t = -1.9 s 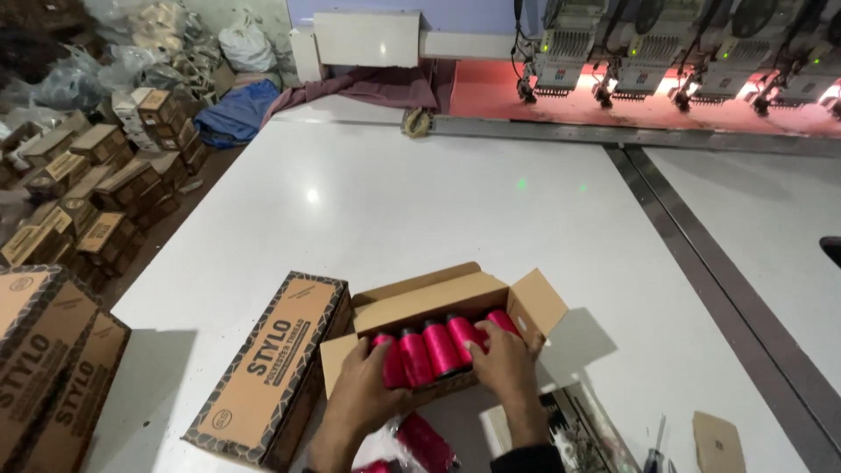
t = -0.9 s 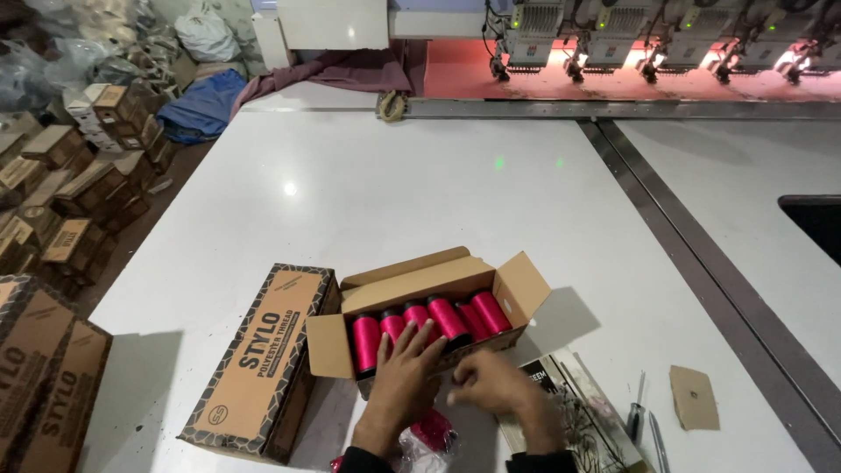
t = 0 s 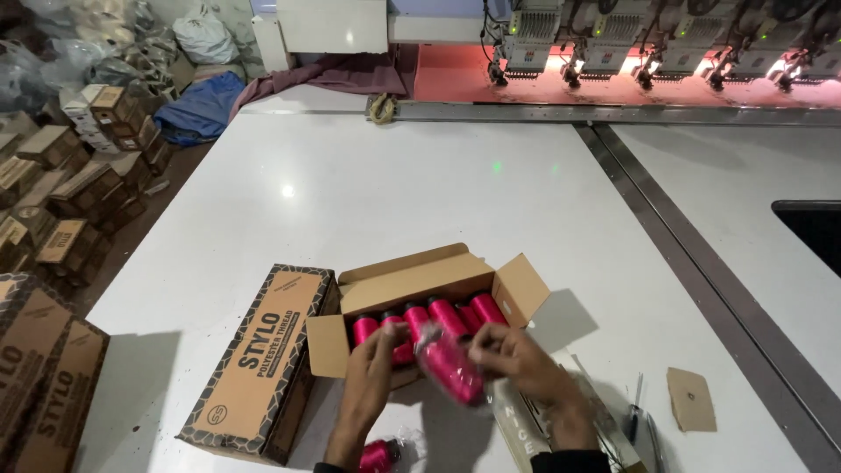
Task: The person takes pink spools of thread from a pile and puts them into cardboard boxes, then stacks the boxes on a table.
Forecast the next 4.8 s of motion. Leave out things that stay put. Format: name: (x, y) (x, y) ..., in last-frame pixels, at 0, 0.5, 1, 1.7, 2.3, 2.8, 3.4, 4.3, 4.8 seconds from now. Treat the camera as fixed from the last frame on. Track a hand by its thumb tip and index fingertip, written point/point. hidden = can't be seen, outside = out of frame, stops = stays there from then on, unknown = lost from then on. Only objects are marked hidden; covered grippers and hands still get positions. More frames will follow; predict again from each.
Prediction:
pink thread spool: (451, 367) (432, 331) (433, 335) (439, 336) (443, 329) (439, 333) (442, 331) (406, 333) (413, 335)
clear plastic wrapper: (448, 364) (432, 317) (429, 312) (437, 315) (449, 310) (442, 310) (442, 310) (400, 307) (406, 302)
left hand: (392, 328)/(413, 330) (427, 323)/(413, 304) (414, 310)/(432, 300) (432, 310)/(434, 299) (449, 316)/(429, 299) (429, 310)/(402, 285) (416, 312)/(393, 294) (383, 316)/(385, 317) (388, 312)/(389, 317)
right hand: (469, 356)/(471, 361) (438, 308)/(426, 296) (438, 300)/(420, 303) (451, 299)/(439, 295) (454, 309)/(450, 319) (446, 303)/(433, 299) (446, 302)/(439, 295) (409, 305)/(409, 291) (408, 309)/(411, 307)

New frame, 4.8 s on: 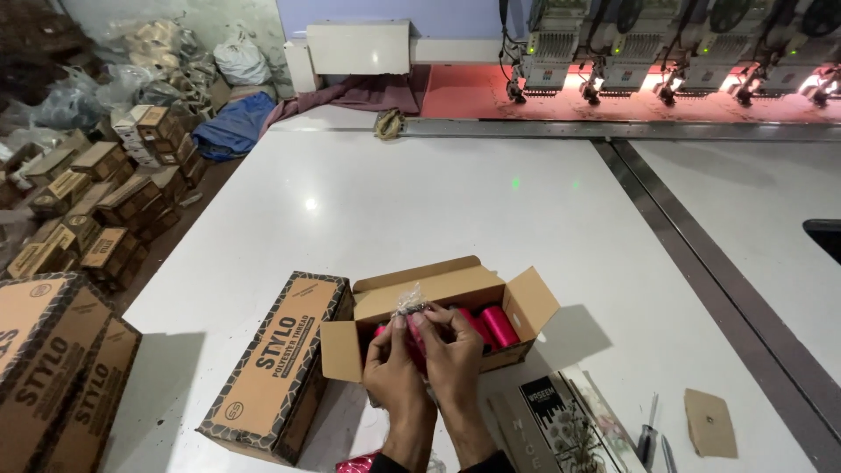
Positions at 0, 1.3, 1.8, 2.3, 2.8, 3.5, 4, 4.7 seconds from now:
pink thread spool: (418, 342) (438, 339) (447, 339) (458, 340) (455, 353) (433, 342) (445, 319) (460, 309)
clear plastic wrapper: (411, 309) (439, 307) (442, 317) (438, 330) (448, 338) (403, 328) (429, 359) (432, 347)
left hand: (398, 321)/(400, 326) (423, 314)/(427, 311) (416, 314)/(427, 315) (415, 314)/(425, 321) (438, 332)/(450, 334) (379, 321)/(383, 325) (404, 309)/(421, 316) (454, 334)/(441, 316)
right hand: (417, 319)/(421, 316) (441, 308)/(446, 288) (433, 318)/(437, 310) (485, 304)/(445, 319) (461, 311)/(474, 316) (444, 339)/(445, 321) (465, 310)/(456, 299) (497, 299)/(473, 294)

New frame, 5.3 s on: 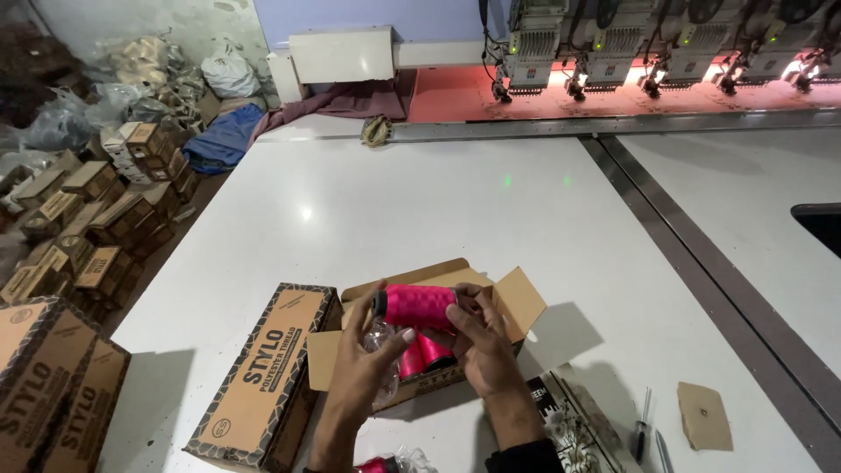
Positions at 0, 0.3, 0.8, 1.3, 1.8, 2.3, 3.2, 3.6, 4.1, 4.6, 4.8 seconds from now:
pink thread spool: (418, 306) (413, 304) (443, 311) (424, 299) (417, 301) (426, 324) (429, 321) (433, 337) (435, 354) (442, 358) (442, 350)
clear plastic wrapper: (381, 352) (380, 349) (418, 348) (395, 351) (390, 358) (391, 336) (383, 343) (393, 339) (393, 337) (399, 341) (400, 343)
left hand: (410, 336)/(380, 284) (412, 324)/(395, 301) (452, 340)/(426, 298) (430, 335)/(399, 287) (382, 309)/(392, 304) (424, 316)/(415, 299) (398, 314)/(403, 317) (420, 320)/(417, 306) (410, 319)/(416, 316) (418, 324)/(423, 327) (423, 328)/(427, 332)
right hand: (451, 311)/(454, 292) (449, 306)/(439, 290) (477, 297)/(469, 302) (465, 308)/(464, 302) (450, 317)/(455, 313) (439, 323)/(446, 316) (448, 319)/(454, 288) (431, 342)/(428, 298) (447, 326)/(433, 308) (451, 322)/(433, 312) (449, 322)/(439, 302)

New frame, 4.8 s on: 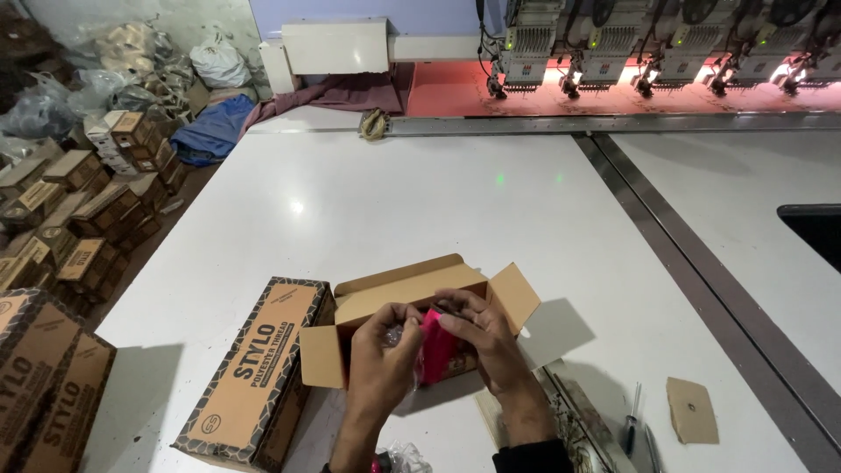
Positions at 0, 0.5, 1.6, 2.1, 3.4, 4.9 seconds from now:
pink thread spool: (436, 346) (481, 283) (476, 323) stops
pink thread spool: (377, 464) (377, 464) (377, 464) outside (384, 378) (389, 347)
clear plastic wrapper: (394, 338) (370, 334) (328, 363) (309, 426) hidden hidden
clear plastic wrapper: (392, 461) (392, 461) (392, 461) outside (380, 373) (350, 350)
left hand: (417, 323)/(421, 327) (390, 318)/(394, 319) (355, 345)/(356, 348) (321, 387)/(326, 393) (374, 338)/(382, 321) (374, 323)/(382, 348)
right hand: (444, 317)/(433, 297) (497, 292)/(496, 288) (369, 463)/(354, 436) outside (412, 318)/(396, 313) (427, 300)/(398, 310)

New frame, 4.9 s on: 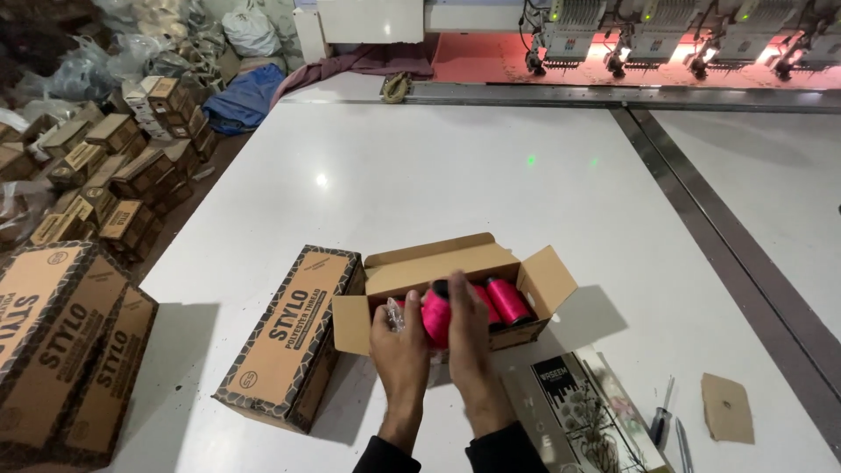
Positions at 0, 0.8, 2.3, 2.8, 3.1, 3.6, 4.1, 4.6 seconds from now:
pink thread spool: (438, 314) (456, 283) (422, 260) (438, 253) (457, 269) (471, 269) (473, 274) (525, 261)
clear plastic wrapper: (397, 315) (411, 321) (386, 302) (401, 319) (402, 312) (407, 318) (389, 312) (393, 317)
left hand: (409, 295)/(415, 319) (445, 320)/(427, 289) (416, 288)/(396, 248) (438, 308)/(414, 257) (429, 299)/(431, 275) (432, 306)/(434, 282) (409, 296)/(410, 294) (419, 310)/(423, 316)
right hand: (465, 274)/(432, 283) (488, 265)/(466, 252) (442, 300)/(449, 257) (482, 273)/(462, 254) (480, 289)/(489, 222) (475, 279)/(502, 228) (478, 282)/(499, 228) (518, 265)/(539, 237)

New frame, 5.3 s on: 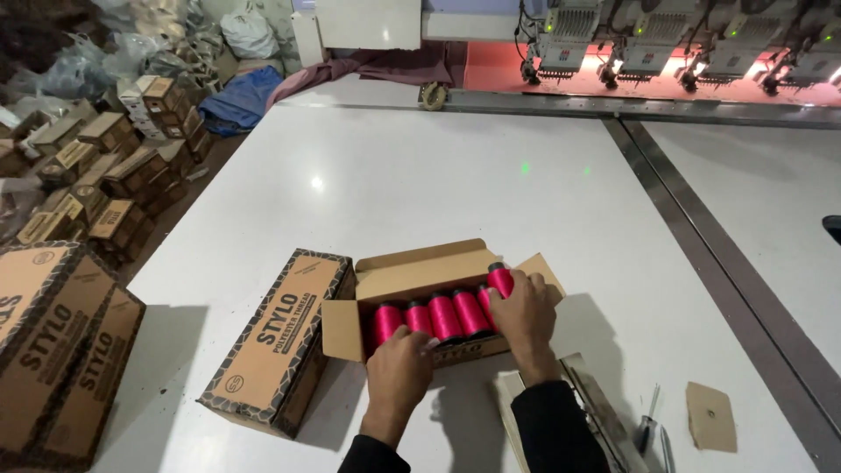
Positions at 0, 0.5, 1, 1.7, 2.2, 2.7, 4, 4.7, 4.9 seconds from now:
pink thread spool: (502, 284) (510, 286) (505, 289) (510, 299) (509, 300) (511, 308) hidden hidden hidden
clear plastic wrapper: (428, 344) (429, 349) (450, 350) (449, 347) (378, 351) (360, 363) (370, 332) (365, 346) hidden
left hand: (427, 348)/(423, 353) (424, 352)/(421, 354) (447, 354)/(451, 338) (449, 356)/(450, 339) (389, 359)/(382, 363) (369, 368)/(358, 340) (389, 333)/(365, 302) (381, 342)/(380, 318) (383, 340)/(394, 312)
right hand: (491, 288)/(508, 274) (496, 283)/(518, 269) (500, 283)/(514, 280) (461, 315)/(489, 287) (471, 317)/(490, 289) (541, 296)/(576, 276) (508, 322)/(511, 306) (483, 345)/(498, 315) (457, 349)/(462, 308)

